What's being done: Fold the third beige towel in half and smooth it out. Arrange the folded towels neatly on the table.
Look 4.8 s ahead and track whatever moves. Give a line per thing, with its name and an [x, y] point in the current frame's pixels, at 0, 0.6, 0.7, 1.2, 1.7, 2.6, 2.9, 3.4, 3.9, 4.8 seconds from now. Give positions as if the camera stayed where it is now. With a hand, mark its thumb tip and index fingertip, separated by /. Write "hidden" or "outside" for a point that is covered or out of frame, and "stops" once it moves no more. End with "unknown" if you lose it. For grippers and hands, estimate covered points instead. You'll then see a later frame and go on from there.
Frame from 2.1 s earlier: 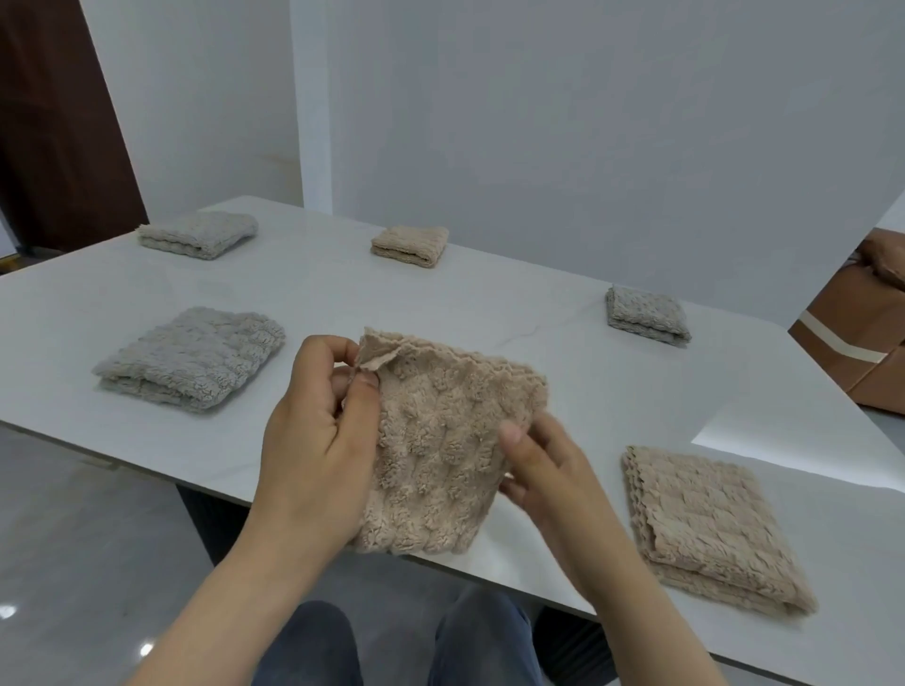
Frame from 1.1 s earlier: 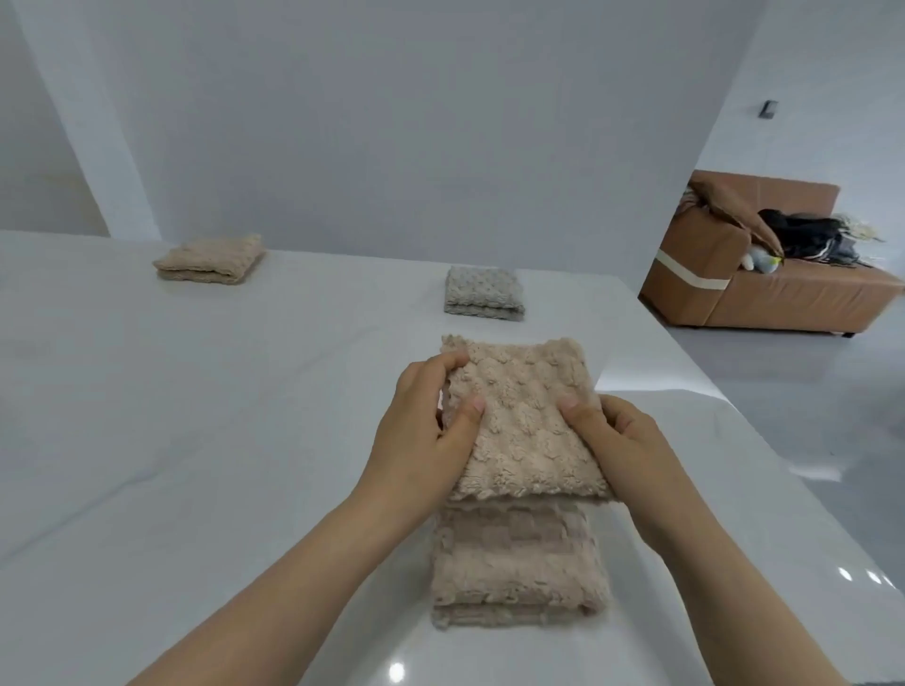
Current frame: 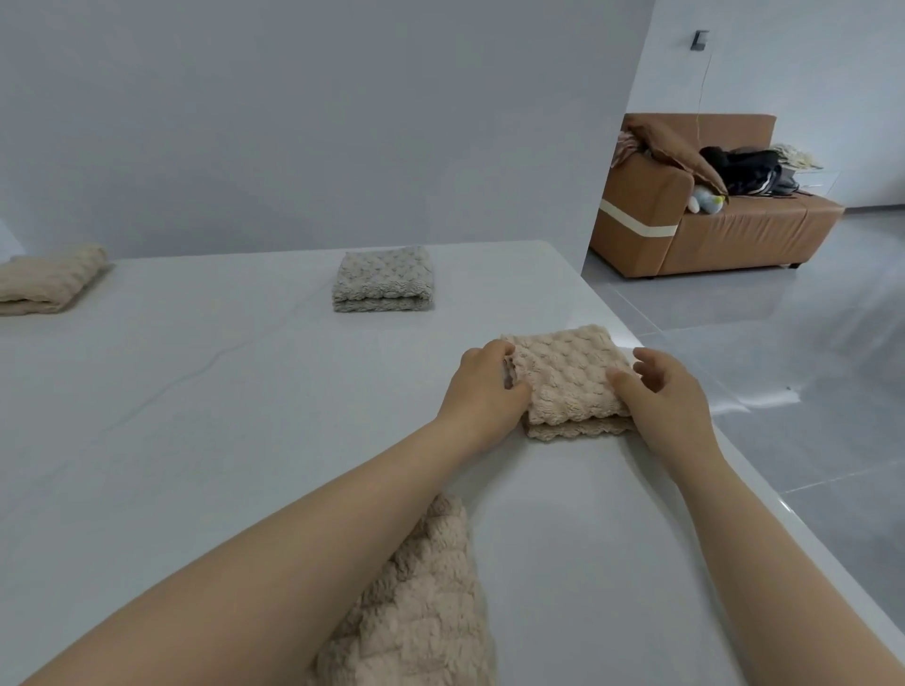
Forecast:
left hand: [523, 381]/[514, 352] [352, 445]/[360, 401] [270, 478]/[282, 428] outside outside outside outside unknown
right hand: [611, 370]/[632, 347] [450, 437]/[462, 387] [376, 461]/[387, 409] [16, 495]/[38, 444] outside outside outside outside outside outside

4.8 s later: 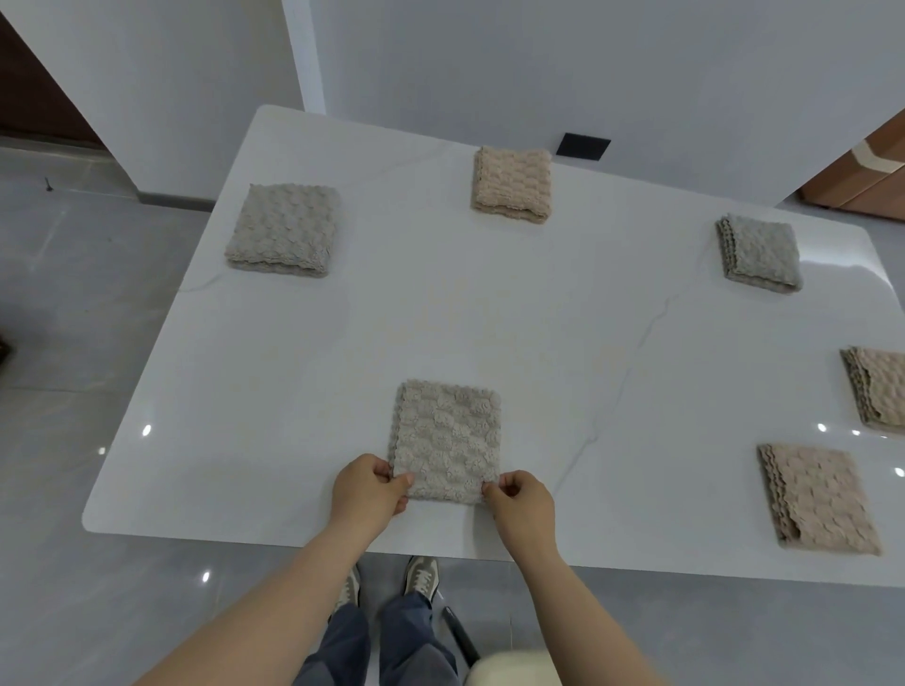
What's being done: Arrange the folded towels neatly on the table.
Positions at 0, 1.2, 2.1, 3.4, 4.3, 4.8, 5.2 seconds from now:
left hand: [412, 476]/[396, 480] [407, 459]/[380, 456] [103, 445]/[104, 438] [190, 202]/[192, 200] [256, 169]/[272, 171] [279, 185]/[302, 188] [275, 197]/[280, 198]
right hand: [489, 484]/[496, 496] [500, 470]/[514, 460] [216, 445]/[220, 432] [237, 274]/[251, 275] [244, 253]/[252, 271] [255, 245]/[270, 275] [259, 251]/[247, 254]

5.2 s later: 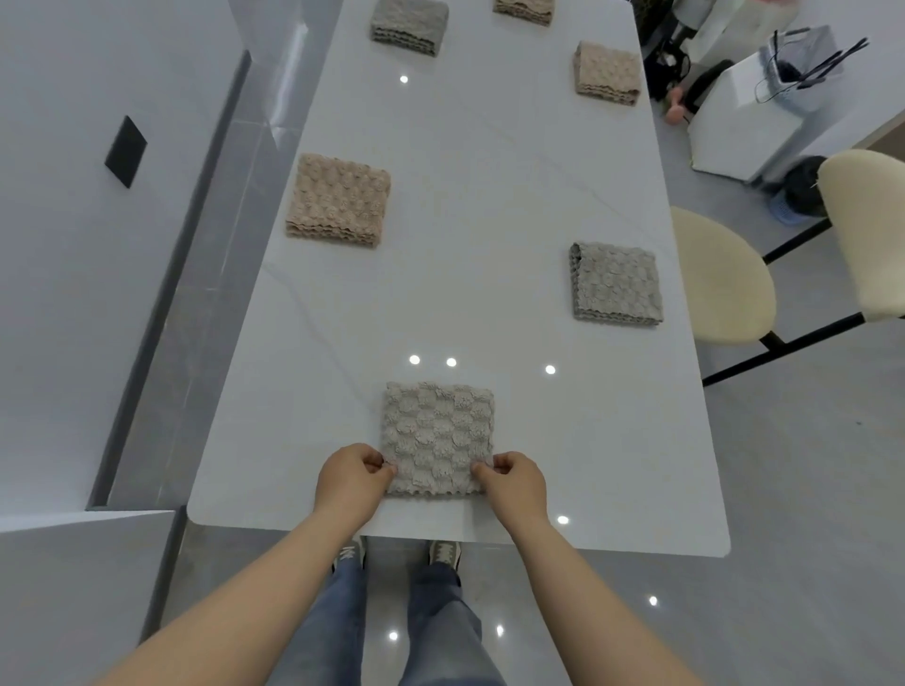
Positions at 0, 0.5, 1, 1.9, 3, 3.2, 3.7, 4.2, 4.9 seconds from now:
folded gray towel: [437, 440] [473, 440] [495, 444] [498, 440] [506, 440] stops
left hand: [391, 460]/[381, 461] [429, 461]/[421, 466] [451, 466]/[445, 470] [453, 461]/[451, 465] [383, 435]/[384, 423] [308, 432]/[316, 420] [156, 409]/[169, 399] [281, 333]/[295, 329] [294, 218]/[306, 222]
right hand: [475, 463]/[486, 472] [510, 463]/[521, 474] [532, 469]/[542, 477] [534, 462]/[544, 467] [464, 419]/[464, 416] [400, 410]/[402, 404] [275, 409]/[281, 402] [381, 354]/[386, 354] [332, 276]/[336, 283]

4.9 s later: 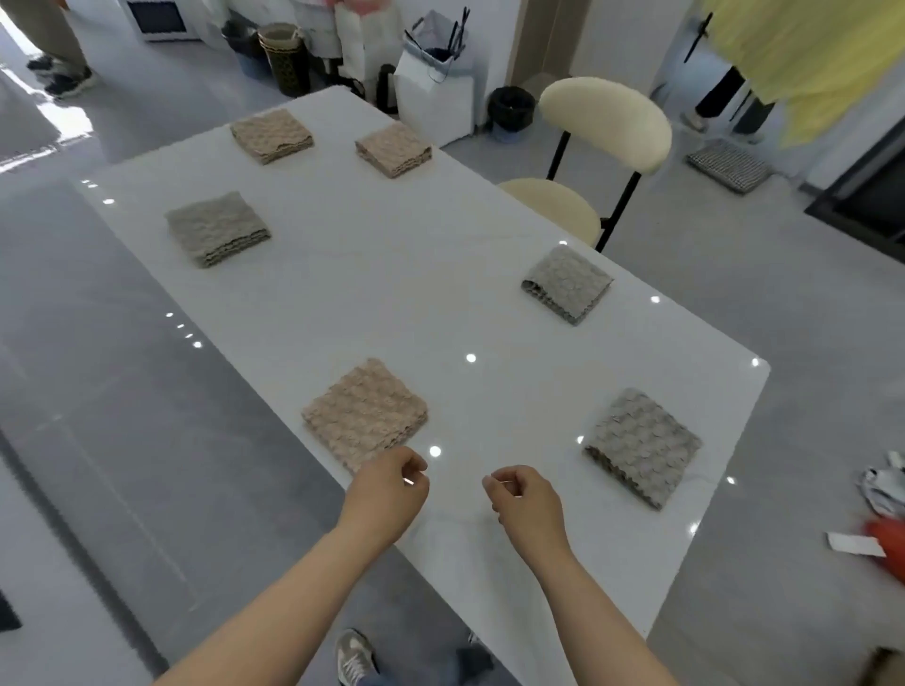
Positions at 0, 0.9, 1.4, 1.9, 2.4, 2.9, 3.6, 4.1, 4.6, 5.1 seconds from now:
folded peach-beige towel: [365, 413] [365, 413] [363, 410] [367, 414] [382, 418] [409, 430] [417, 431] stops
left hand: [421, 468]/[427, 461] [357, 376]/[362, 377] [323, 384]/[325, 375] [325, 390]/[324, 389] [344, 399]/[339, 400] [370, 410]/[366, 410] [377, 411]/[374, 412] [373, 417]/[367, 414] [374, 419]/[369, 415] [374, 415]/[370, 406]
right hand: [488, 475]/[490, 477] [431, 415]/[435, 421] [388, 440]/[405, 447] [374, 446]/[383, 452] [389, 455]/[390, 460] [418, 469]/[417, 474] [427, 468]/[426, 473] [428, 466]/[428, 474] [430, 467]/[429, 475] [426, 464]/[445, 471]

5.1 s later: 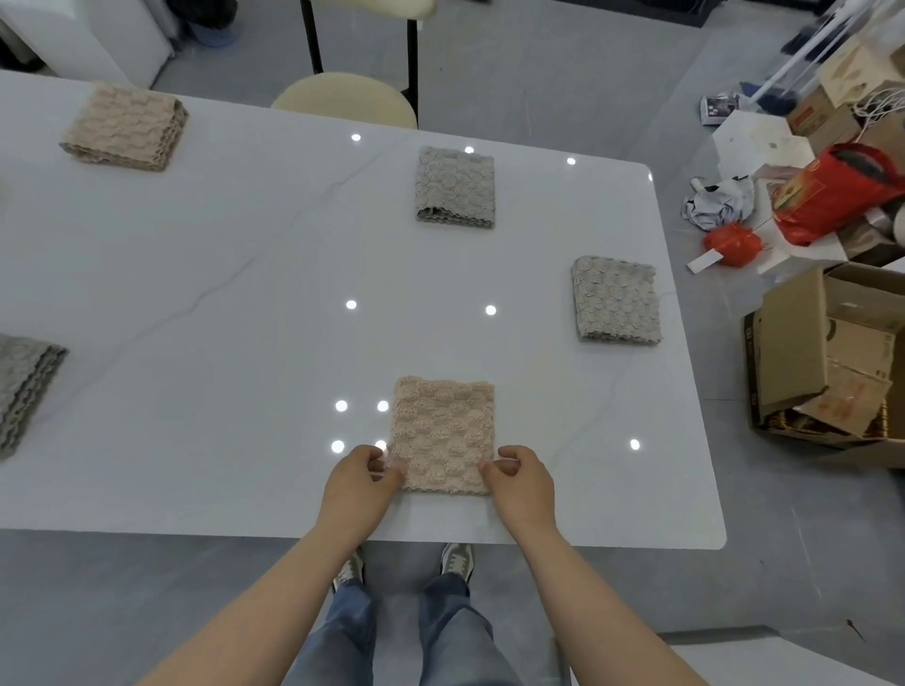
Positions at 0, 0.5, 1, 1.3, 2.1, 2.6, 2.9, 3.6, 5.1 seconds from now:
folded gray towel: [23, 385] [23, 385] [23, 385] [23, 385] [23, 385] [23, 385] [23, 385] [11, 392] [35, 406]
left hand: [400, 459]/[383, 451] [384, 496]/[384, 477] [320, 620]/[321, 605] [226, 651]/[230, 627] outside outside outside outside outside
right hand: [484, 459]/[499, 449] [469, 511]/[472, 496] [410, 587]/[414, 574] [314, 609]/[320, 596] outside outside outside outside/[38, 424] [38, 452]/[45, 454]

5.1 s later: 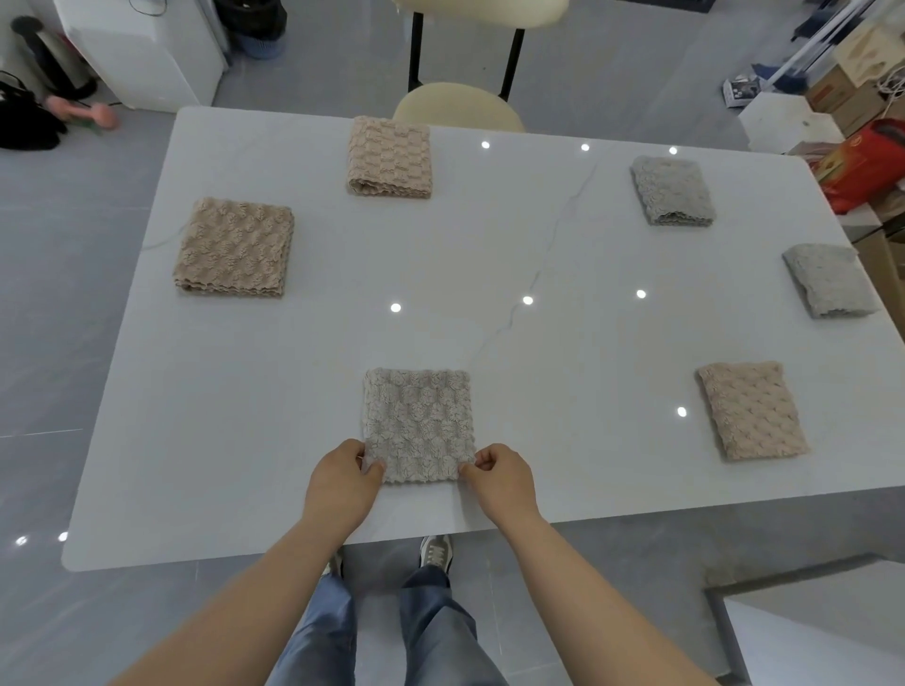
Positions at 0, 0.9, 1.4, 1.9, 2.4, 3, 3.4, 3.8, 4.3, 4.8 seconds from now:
left hand: [375, 456]/[365, 468] [381, 460]/[376, 470] [380, 464]/[375, 476] [379, 467]/[372, 476] [379, 459]/[372, 468] [386, 461]/[384, 431] [400, 464]/[396, 432] [382, 467]/[384, 441] [135, 529]/[151, 503] [51, 436]/[73, 416]
right hand: [465, 464]/[474, 465] [469, 460]/[474, 461] [468, 467]/[475, 467] [467, 468]/[476, 473] [467, 459]/[476, 466] [474, 451]/[471, 439] [470, 449]/[468, 420] [461, 436]/[458, 412] [242, 507]/[248, 488] [183, 426]/[198, 413]

